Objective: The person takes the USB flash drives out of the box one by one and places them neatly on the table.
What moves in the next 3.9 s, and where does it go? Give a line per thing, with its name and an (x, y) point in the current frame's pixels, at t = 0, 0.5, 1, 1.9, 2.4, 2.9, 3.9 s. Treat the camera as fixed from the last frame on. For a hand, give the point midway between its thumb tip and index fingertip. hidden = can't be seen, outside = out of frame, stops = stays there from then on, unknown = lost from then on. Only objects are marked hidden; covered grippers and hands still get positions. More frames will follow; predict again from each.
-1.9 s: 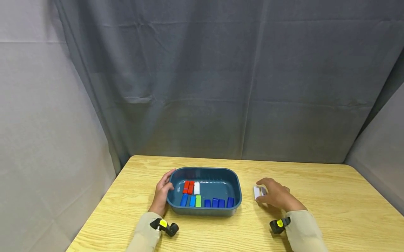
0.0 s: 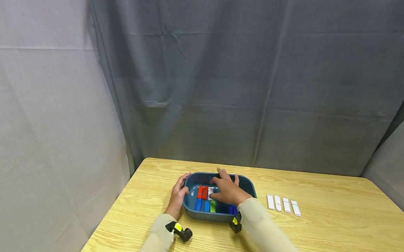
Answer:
white USB flash drive: (211, 192) (211, 192) (210, 192) (210, 191) (211, 192) (211, 192) (236, 185)
right hand: (216, 189) (215, 190) (215, 191) (217, 191) (217, 191) (217, 192) (238, 186)

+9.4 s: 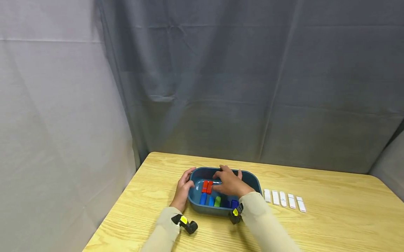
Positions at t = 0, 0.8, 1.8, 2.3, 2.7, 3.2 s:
red USB flash drive: (210, 187) (210, 186) (210, 187) (210, 188) (210, 186) (220, 184)

